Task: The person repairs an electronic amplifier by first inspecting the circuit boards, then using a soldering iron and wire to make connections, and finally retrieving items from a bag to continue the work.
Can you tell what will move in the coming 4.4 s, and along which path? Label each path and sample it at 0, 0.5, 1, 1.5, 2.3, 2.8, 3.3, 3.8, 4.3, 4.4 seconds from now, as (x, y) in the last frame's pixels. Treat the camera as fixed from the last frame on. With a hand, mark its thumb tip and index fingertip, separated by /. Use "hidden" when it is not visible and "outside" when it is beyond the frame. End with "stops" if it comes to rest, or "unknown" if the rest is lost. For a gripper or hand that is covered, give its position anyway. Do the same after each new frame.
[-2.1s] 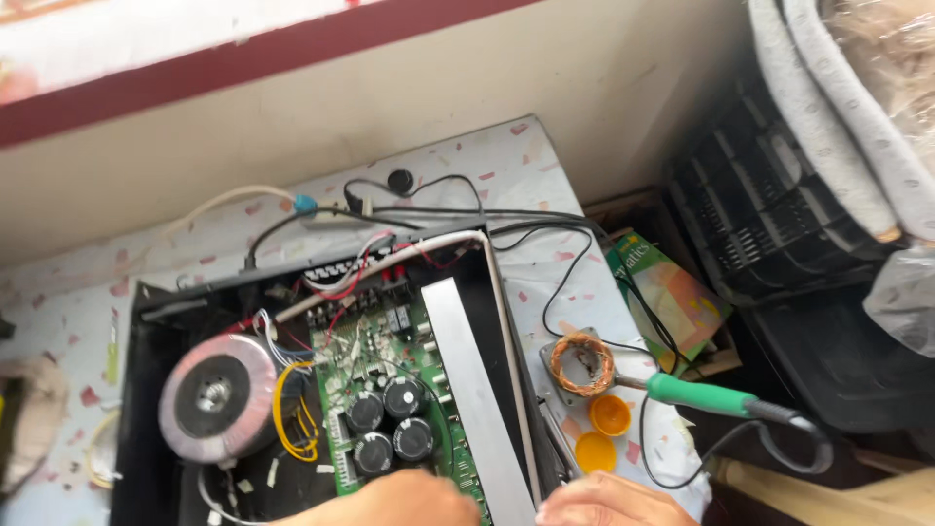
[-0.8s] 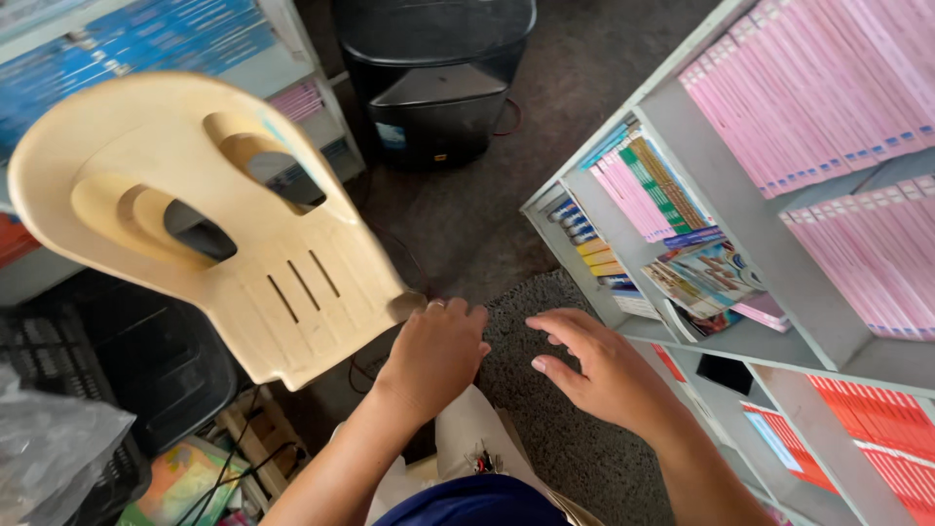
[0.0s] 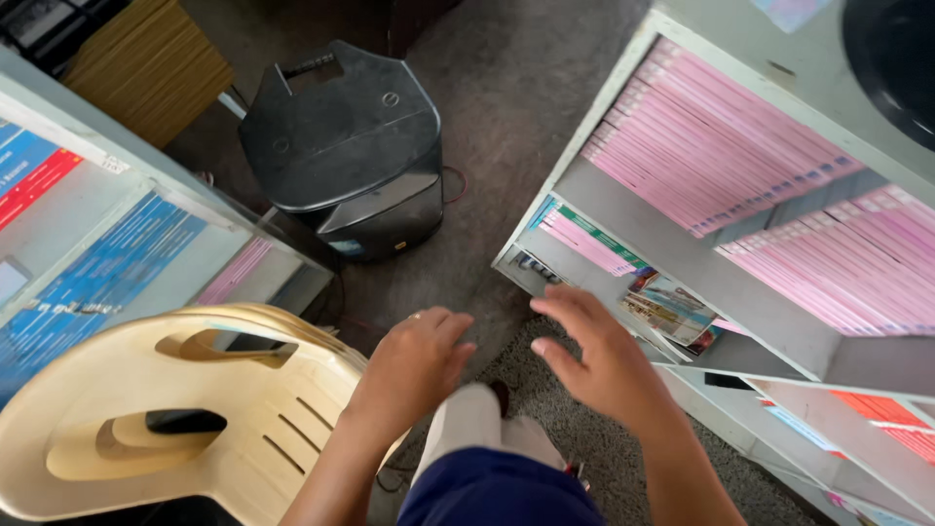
left hand: (466, 346)/(468, 324) (454, 114)/(456, 92) (498, 35)/(518, 4) outside outside outside outside outside outside outside
right hand: (539, 338)/(531, 297) (481, 85)/(481, 57) (527, 5)/outside outside outside outside outside outside outside outside

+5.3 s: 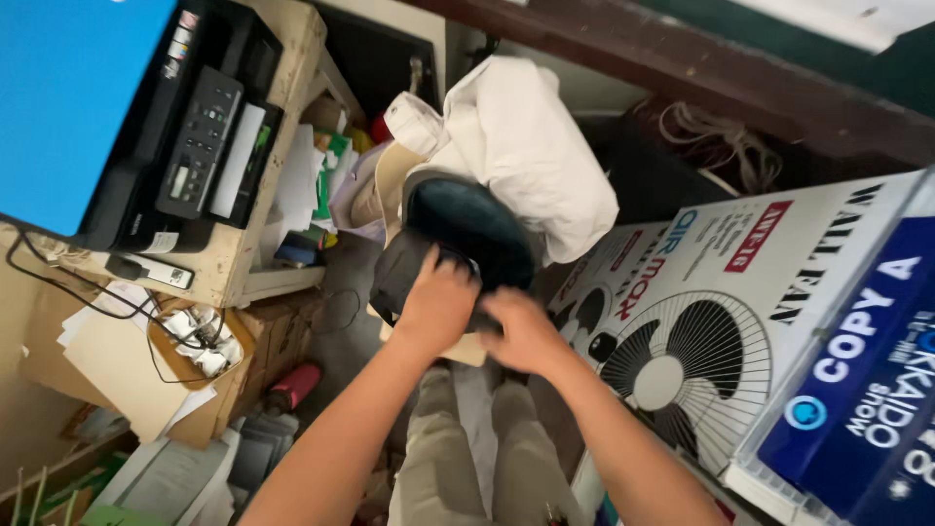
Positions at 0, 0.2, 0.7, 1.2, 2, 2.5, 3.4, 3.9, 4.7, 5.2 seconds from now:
dark gray backpack: (456, 248) (456, 323) (453, 317) (460, 310) (494, 295) (647, 495) hidden hidden hidden hidden
black zippered pouch: hidden hidden hidden hidden (562, 324) outside outside outside outside outside
left hand: (463, 301)/(479, 279) (439, 382)/(437, 385) (431, 391)/(429, 398) (459, 382)/(459, 386) (476, 323)/(481, 303) outside outside outside outside outside
right hand: (489, 321)/(487, 302) (481, 337)/(471, 332) (501, 261)/(500, 258) (488, 265)/(488, 269) (608, 375)/(603, 343) outside outside outside outside outside

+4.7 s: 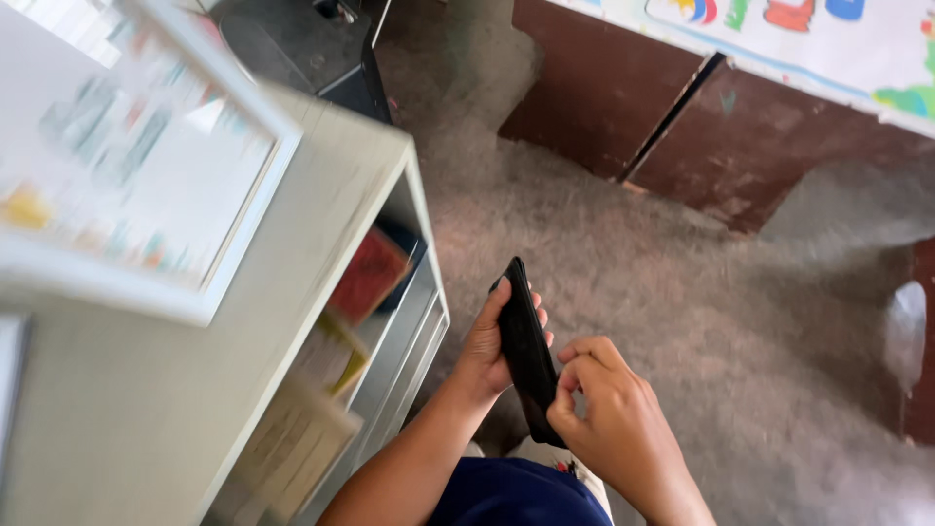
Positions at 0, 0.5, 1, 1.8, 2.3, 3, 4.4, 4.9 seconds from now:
black zippered pouch: (529, 354) (508, 155) (388, 30) outside outside outside outside outside
left hand: (501, 281)/(520, 291) (454, 116)/(480, 124) (323, 34)/(343, 22) outside outside outside outside outside
right hand: (563, 395)/(568, 398) (561, 119)/(560, 124) (389, 1)/outside outside outside outside outside outside

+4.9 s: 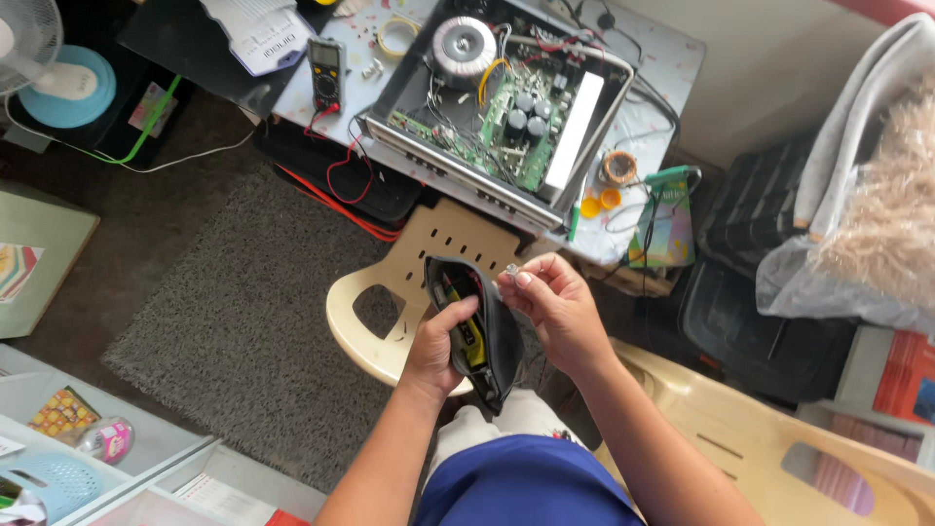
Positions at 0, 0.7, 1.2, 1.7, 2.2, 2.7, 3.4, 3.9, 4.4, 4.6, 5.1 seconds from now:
black zippered pouch: (475, 330) (529, 353) (520, 361) (572, 329) (521, 330) (456, 382) (392, 222) (388, 16) (395, 21) (395, 1) outside
small beige plastic chair: (409, 289) (409, 289) (409, 289) (428, 293) (399, 361) (356, 469) (285, 426) hidden hidden hidden hidden
thin silver solder wire: (511, 272) hidden hidden hidden hidden hidden hidden hidden hidden outside outside
left hand: (483, 305)/(475, 285) (480, 337)/(537, 319) (476, 353)/(520, 343) (506, 386)/(471, 376) (489, 442)/(444, 434) outside (415, 248)/(397, 222) outside outside outside outside
right hand: (517, 276)/(522, 274) (505, 432)/(558, 347) (549, 415)/(538, 412) (615, 363)/(605, 363) (561, 357)/(554, 362) (483, 412)/(476, 415) (400, 213)/(389, 214) outside outside outside outside

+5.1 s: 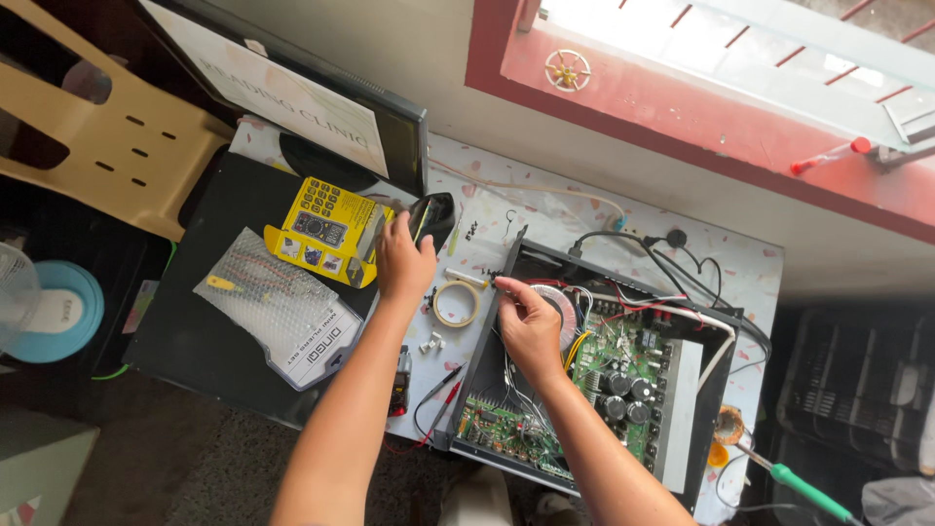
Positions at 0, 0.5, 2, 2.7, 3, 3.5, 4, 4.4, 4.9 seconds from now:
thin silver solder wire: (491, 276) (573, 390) outside outside (711, 525) (722, 505) outside outside (771, 519)
left hand: (430, 246)/(410, 222) (572, 391)/(565, 372) outside/(690, 512) outside outside (707, 504)/(703, 501) outside outside (759, 525)/(761, 525)
right hand: (504, 301)/(498, 282) (588, 407)/(593, 373) outside outside outside/(747, 521) (746, 515)/(749, 503) outside outside/(792, 518) (788, 520)/(795, 510)

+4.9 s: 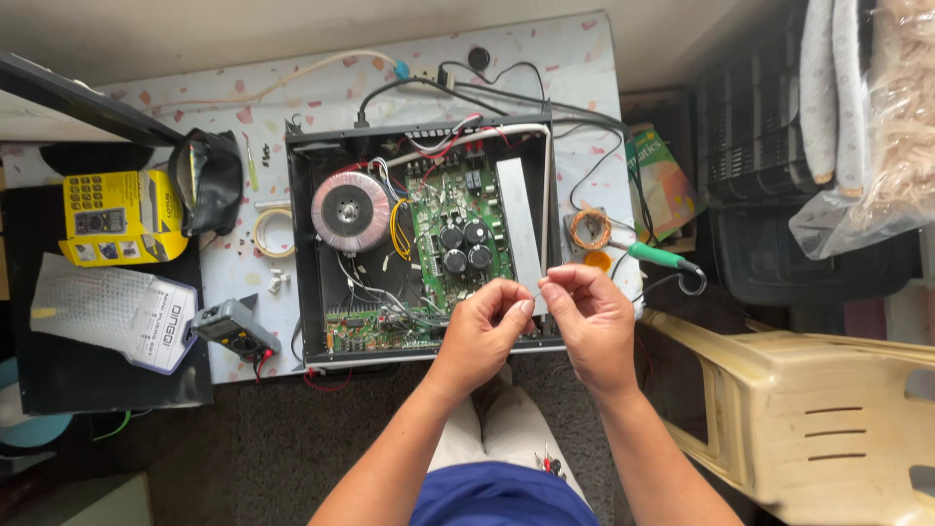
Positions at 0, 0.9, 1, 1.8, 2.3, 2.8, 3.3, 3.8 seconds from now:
small beige plastic chair: hidden (664, 480) (664, 480) outside outside outside hidden hidden
thin silver solder wire: (536, 292) (580, 322) (597, 351) outside outside (653, 479) (639, 401) (582, 319)
left hand: (530, 304)/(534, 303) (572, 333)/(578, 322) (594, 360)/(597, 351) outside outside (637, 485)/(636, 480) (621, 415)/(615, 412) (576, 337)/(575, 327)
right hand: (546, 285)/(552, 273) (595, 322)/(605, 295) (621, 350)/(630, 318) outside outside outside outside (610, 377)/(600, 380)

